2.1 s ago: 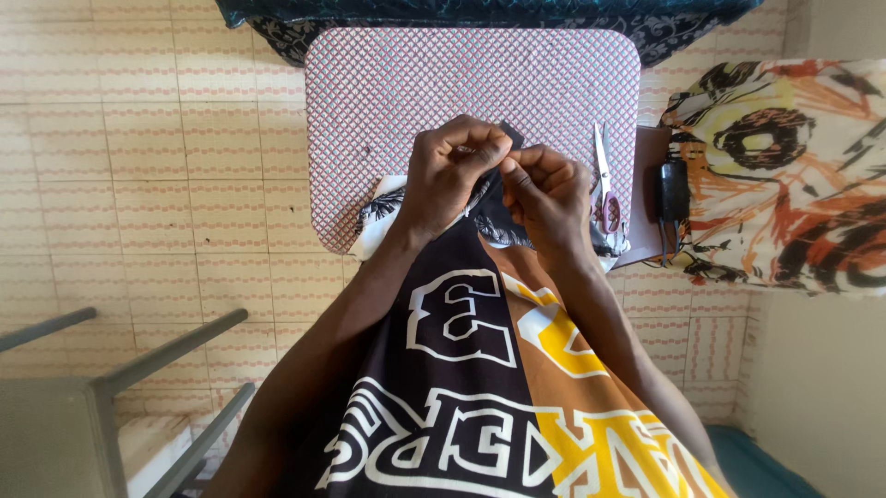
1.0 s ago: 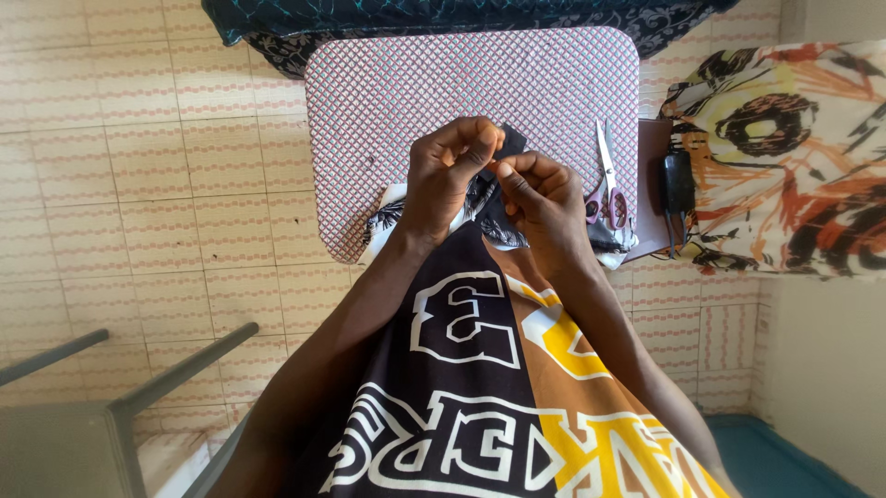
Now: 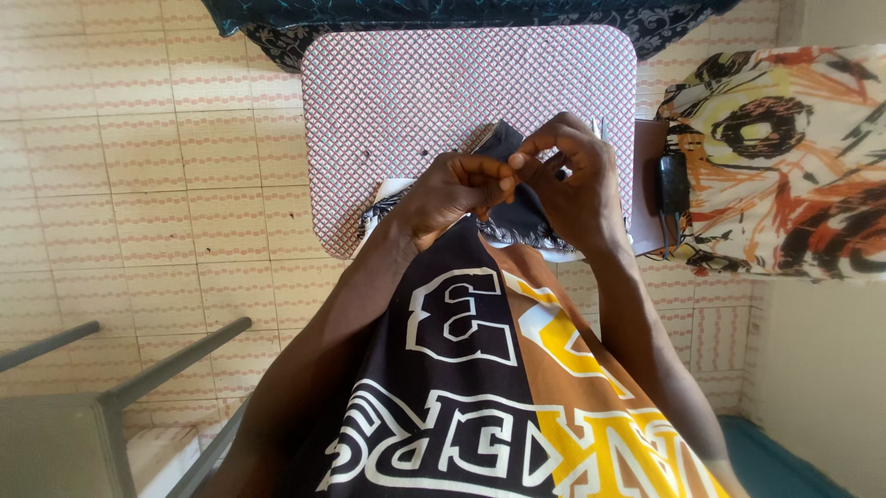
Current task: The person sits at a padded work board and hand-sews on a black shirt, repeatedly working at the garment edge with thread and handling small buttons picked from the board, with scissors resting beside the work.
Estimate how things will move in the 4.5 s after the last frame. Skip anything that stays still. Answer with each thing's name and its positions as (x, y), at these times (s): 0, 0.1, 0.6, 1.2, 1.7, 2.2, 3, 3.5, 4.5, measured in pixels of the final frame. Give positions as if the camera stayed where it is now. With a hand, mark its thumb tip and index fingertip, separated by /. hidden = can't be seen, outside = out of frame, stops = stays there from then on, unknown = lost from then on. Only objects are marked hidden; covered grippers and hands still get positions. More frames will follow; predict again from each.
sewing needle with thread: (514, 169) (515, 160) (507, 162) (507, 156) (506, 158) (503, 155) (509, 148) (518, 153) (516, 156)
left hand: (507, 190)/(512, 185) (502, 180)/(509, 178) (500, 169)/(506, 162) (490, 158)/(503, 142) (487, 151)/(491, 134) (484, 150)/(485, 134) (489, 140)/(488, 142) (503, 172)/(514, 150) (511, 169)/(512, 163)
right hand: (510, 158)/(523, 157) (517, 149)/(524, 138) (510, 169)/(509, 173) (506, 167)/(508, 152) (508, 166)/(502, 171) (511, 160)/(510, 157) (512, 155)/(510, 155) (526, 152)/(520, 153) (528, 148)/(522, 151)

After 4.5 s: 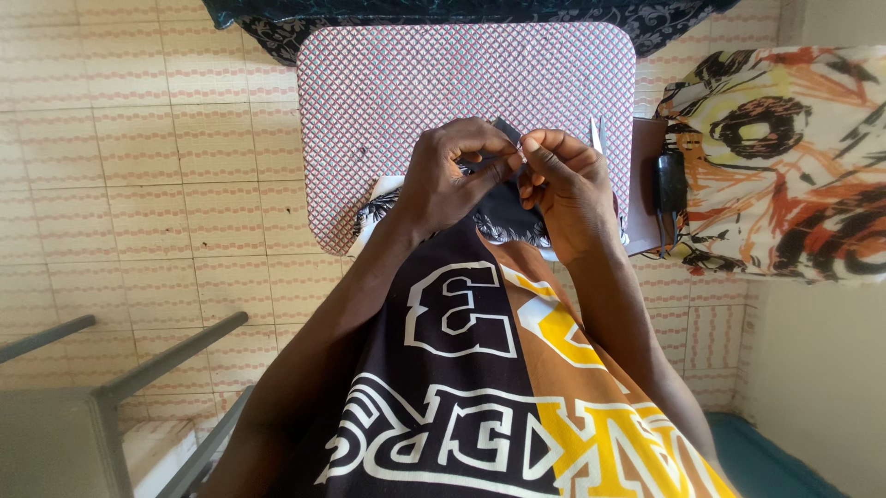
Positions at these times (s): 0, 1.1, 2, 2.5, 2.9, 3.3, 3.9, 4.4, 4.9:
sewing needle with thread: (521, 151) (492, 157) (515, 145) (520, 145) (511, 147) (504, 147) (510, 147) (507, 147) (436, 136)
left hand: (514, 164)/(516, 159) (496, 128)/(498, 130) (514, 154)/(506, 144) (510, 147)/(512, 145) (502, 141)/(505, 144) (489, 129)/(496, 131) (495, 140)/(508, 142) (486, 131)/(499, 132) (430, 117)/(431, 113)
right hand: (533, 143)/(526, 147) (491, 170)/(487, 172) (519, 144)/(523, 149) (523, 150)/(505, 134) (506, 157)/(503, 161) (512, 157)/(506, 162) (517, 156)/(509, 164) (518, 157)/(512, 164) (497, 183)/(499, 188)

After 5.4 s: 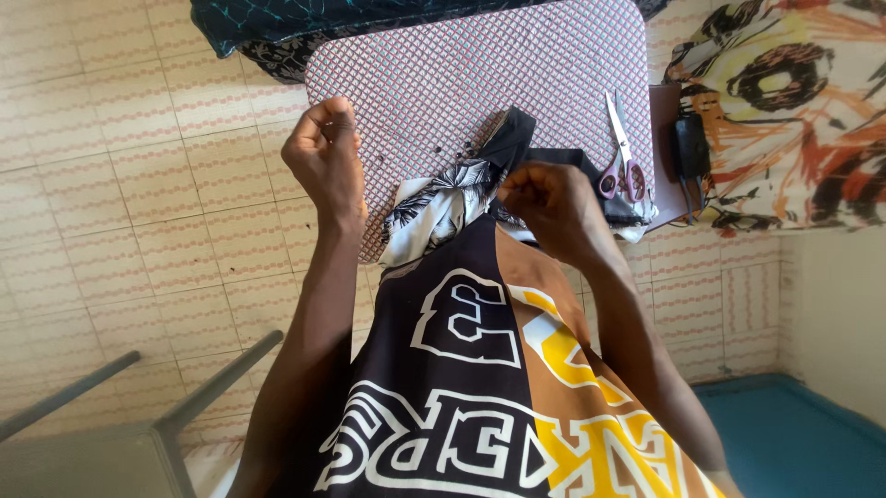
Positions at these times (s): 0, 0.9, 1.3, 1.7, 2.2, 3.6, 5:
black shirt with white leaf-print panels: (482, 187) (482, 187) (482, 187) (482, 187) (482, 187) (414, 193) (414, 265)
sewing needle with thread: (349, 108) (520, 169) (448, 135) (375, 120) (364, 105) hidden hidden
left hand: (344, 104)/(351, 110) (527, 184)/(520, 176) (443, 133)/(442, 136) (372, 116)/(372, 129) (362, 100)/(363, 110) (421, 172)/(435, 191) (418, 238)/(413, 227)
right hand: (504, 196)/(507, 195) (525, 167)/(522, 170) (574, 164)/(574, 170) (624, 112)/(628, 126) (599, 69)/(579, 84) (460, 152)/(453, 164) (479, 217)/(485, 226)

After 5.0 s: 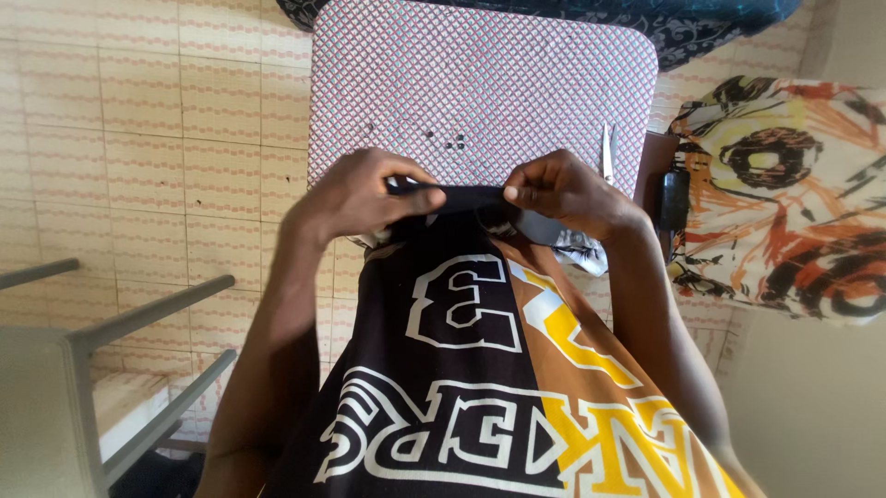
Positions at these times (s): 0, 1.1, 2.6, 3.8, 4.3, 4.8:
black shirt with white leaf-print panels: (473, 214) (498, 210) (502, 220) stops
left hand: (437, 202)/(428, 191) (498, 183)/(489, 169) (506, 198)/(505, 185) (506, 204)/(506, 198) stops
right hand: (505, 196)/(506, 207) (516, 182)/(515, 176) (514, 189)/(505, 185) (519, 210)/(508, 206) (521, 220)/(511, 210) (524, 228)/(509, 210)

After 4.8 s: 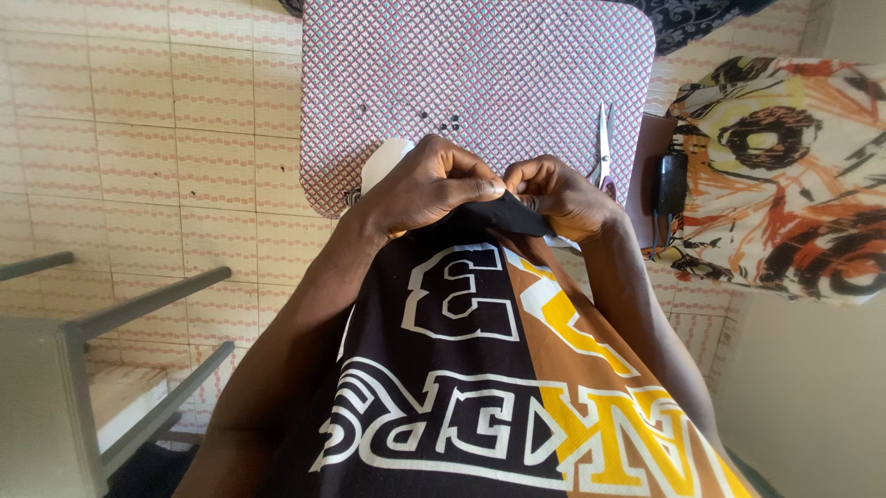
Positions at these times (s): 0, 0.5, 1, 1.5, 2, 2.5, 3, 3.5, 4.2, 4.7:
black shirt with white leaf-print panels: (496, 216) (495, 217) (495, 218) (499, 216) (500, 219) (500, 218) (492, 216) (473, 180) stops
left hand: (498, 191)/(501, 194) (499, 195)/(496, 201) (498, 196)/(494, 201) (496, 193)/(491, 191) (498, 197)/(496, 195) (506, 196)/(501, 195) (490, 191)/(481, 195) (435, 111)/(431, 106) (419, 109)/(421, 115) (386, 107)/(389, 91)
right hand: (520, 218)/(505, 199) (517, 217)/(507, 202) (515, 215)/(506, 202) (511, 204)/(505, 199) (512, 211)/(506, 202) (523, 211)/(513, 200) (500, 207)/(492, 192) (503, 182)/(494, 173) (507, 180)/(501, 176) (509, 182)/(502, 176)

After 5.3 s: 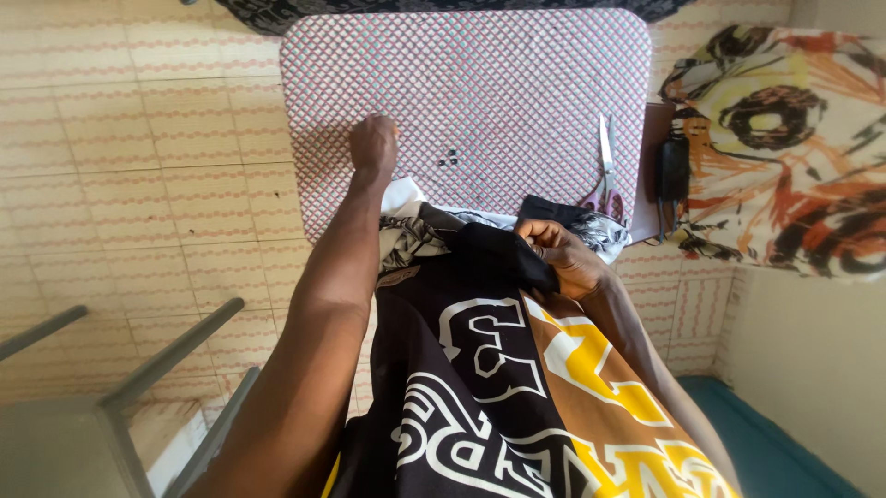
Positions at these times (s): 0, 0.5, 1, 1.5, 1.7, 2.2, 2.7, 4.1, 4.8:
black shirt with white leaf-print panels: (487, 243) (486, 248) (503, 261) (521, 284) (523, 285) (523, 289) (524, 291) (527, 293) (519, 290)
left hand: (391, 124)/(392, 131) (418, 122)/(417, 114) (504, 239)/(505, 228) (517, 272)/(523, 262) (515, 276)/(522, 267) (515, 281)/(521, 274) (516, 285)/(521, 276) (528, 297)/(523, 269) (513, 291)/(512, 263)
right hand: (527, 255)/(522, 246) (528, 255)/(522, 244) (526, 253)/(518, 242) (531, 265)/(512, 245) (529, 265)/(515, 249) (528, 272)/(516, 257) (528, 274)/(517, 261) (527, 268)/(516, 255) (518, 274)/(510, 268)

